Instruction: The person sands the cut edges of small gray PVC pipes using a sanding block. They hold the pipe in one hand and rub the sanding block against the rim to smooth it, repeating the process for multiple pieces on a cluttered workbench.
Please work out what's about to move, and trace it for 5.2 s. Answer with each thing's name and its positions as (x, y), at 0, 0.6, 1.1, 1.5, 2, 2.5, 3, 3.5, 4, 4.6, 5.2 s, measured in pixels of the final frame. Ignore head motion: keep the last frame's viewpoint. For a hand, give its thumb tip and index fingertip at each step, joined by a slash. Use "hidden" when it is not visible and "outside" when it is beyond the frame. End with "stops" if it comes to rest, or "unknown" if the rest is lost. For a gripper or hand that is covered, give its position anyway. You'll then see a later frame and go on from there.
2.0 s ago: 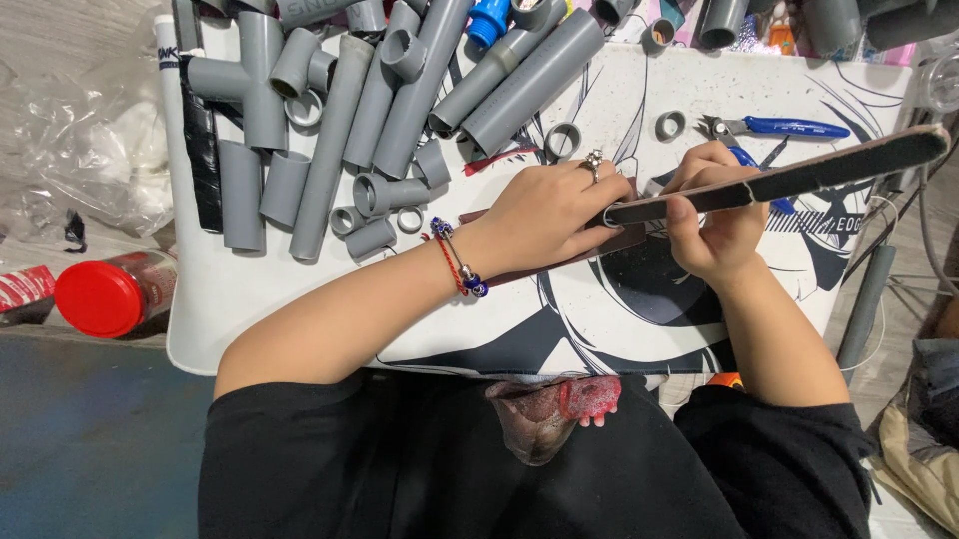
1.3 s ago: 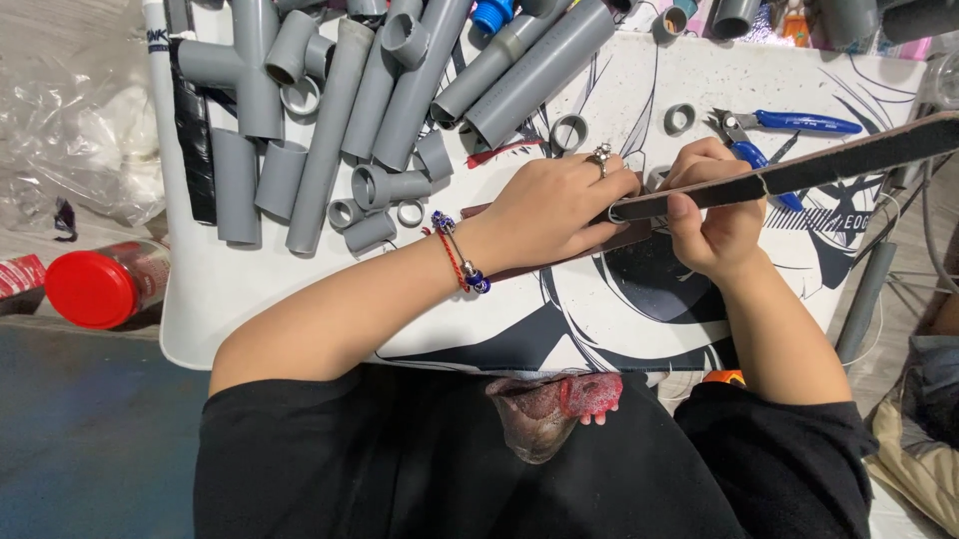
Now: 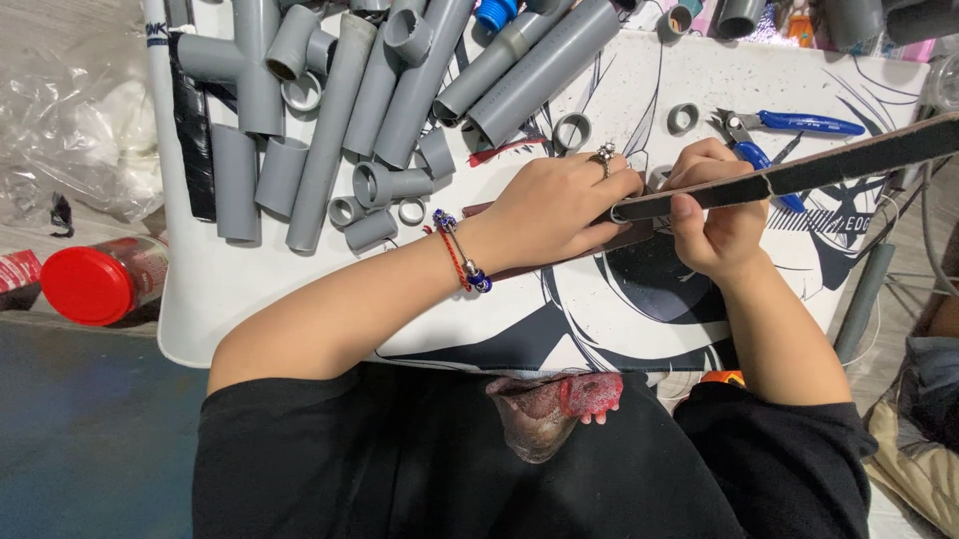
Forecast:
long black sanding file: (767, 183) (783, 218) (783, 243) (767, 206) (761, 185) (759, 188) (760, 187) (761, 186) (763, 182) (764, 172) (766, 170)
right hand: (677, 190)/(681, 184) (685, 205)/(686, 195) (693, 226)/(692, 233) (661, 209)/(662, 230) (664, 200)/(659, 192) (656, 201)/(654, 190) (653, 199)/(653, 191) (650, 201)/(647, 192) stops

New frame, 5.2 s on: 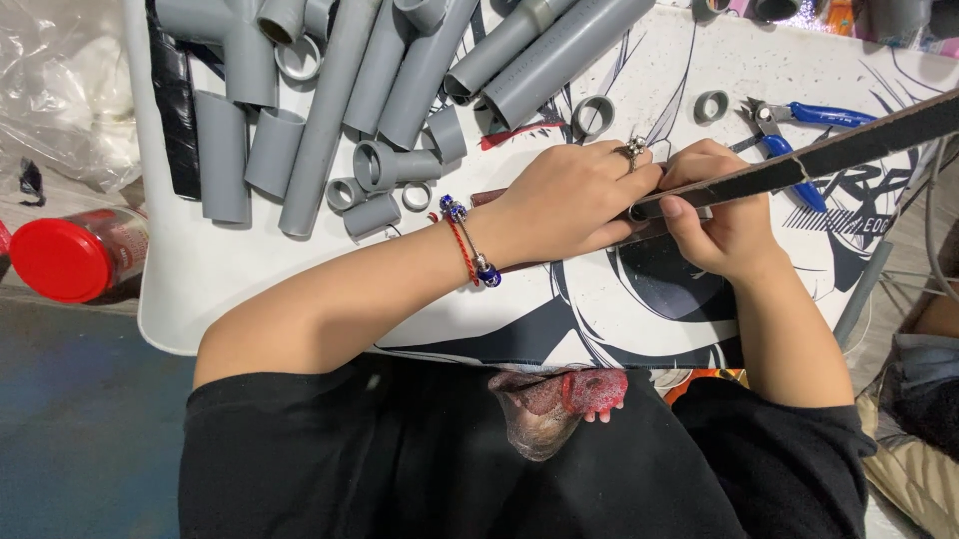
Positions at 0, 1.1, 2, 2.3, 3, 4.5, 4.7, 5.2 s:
long black sanding file: (797, 168) (799, 164) (807, 157) (810, 153) (816, 207) (868, 241) (788, 250) (623, 271)
small gray PVC pipe piece: (638, 211) (640, 210) (642, 213) (642, 213) (653, 205) (636, 209) (632, 215) (648, 239)
left hand: (629, 219)/(652, 168) (629, 220)/(657, 164) (632, 222)/(657, 168) (629, 227)/(652, 171) (642, 216)/(649, 178) (642, 221)/(648, 183) (642, 237)/(644, 194) (664, 264)/(651, 226)
right hand: (663, 194)/(667, 182) (665, 194)/(665, 182) (671, 194)/(671, 179) (675, 191)/(682, 177) (678, 192)/(683, 192) (749, 217)/(724, 208) (714, 216)/(691, 192) (645, 265)/(694, 233)

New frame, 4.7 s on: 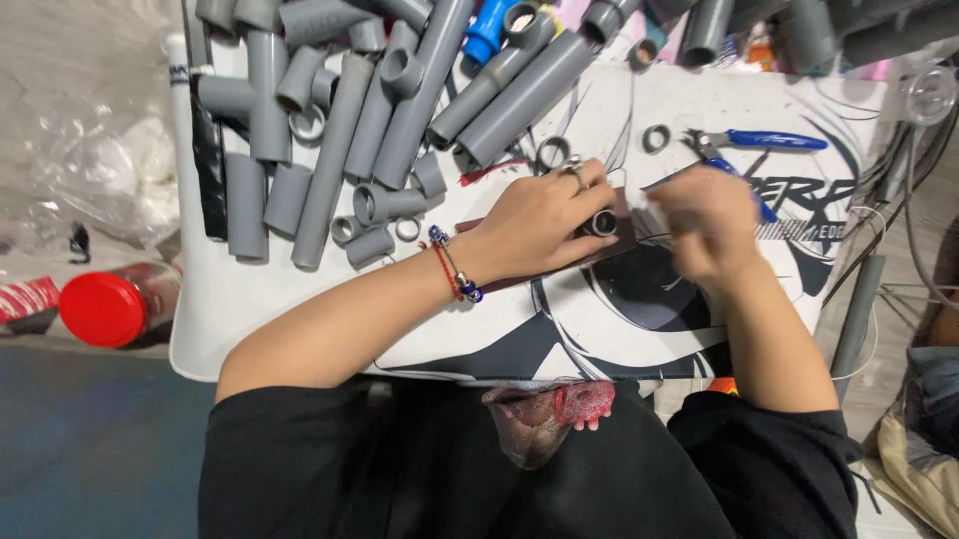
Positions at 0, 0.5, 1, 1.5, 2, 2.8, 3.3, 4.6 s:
long black sanding file: (739, 244) (596, 272) (604, 275) (655, 264) (642, 264) (608, 240) (629, 220) (650, 203)
small gray PVC pipe piece: (602, 223) (617, 243) (607, 253) (617, 255) (598, 222) (573, 201) (567, 192) (566, 189)
left hand: (613, 242)/(612, 203) (633, 265)/(619, 231) (633, 274)/(625, 241) (651, 288)/(650, 245) (608, 222)/(606, 203) (593, 202)/(583, 186) (586, 195)/(575, 182) (588, 190)/(578, 185)
right hand: (675, 219)/(654, 200) (614, 265)/(657, 235) (626, 267)/(661, 234) (678, 263)/(688, 224) (640, 273)/(681, 225) (608, 240)/(646, 205) (633, 210)/(676, 180) (651, 199)/(697, 169)

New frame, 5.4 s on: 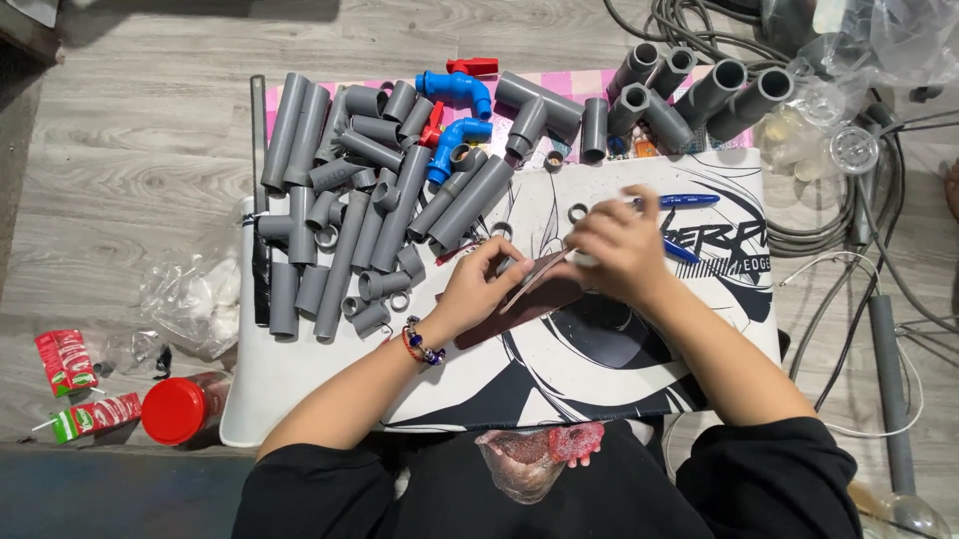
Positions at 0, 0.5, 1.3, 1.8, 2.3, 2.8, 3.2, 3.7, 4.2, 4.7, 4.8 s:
long black sanding file: (545, 271) (531, 287) (533, 283) (541, 273) (535, 278) (533, 281) (523, 294) (525, 295) (528, 293) (540, 283) (541, 282)
left hand: (524, 264)/(521, 263) (527, 268)/(523, 268) (527, 270)/(522, 268) (525, 268)/(521, 265) (526, 269)/(522, 266) (528, 268)/(522, 267) (534, 276)/(527, 272) (535, 281)/(528, 276) (536, 282)/(529, 277) (539, 288)/(529, 284) (539, 291)/(529, 284)
right hand: (540, 265)/(568, 240) (526, 283)/(550, 264) (532, 279)/(557, 258) (540, 264)/(568, 245) (533, 271)/(558, 255) (527, 278)/(555, 256) (526, 286)/(547, 266) stops

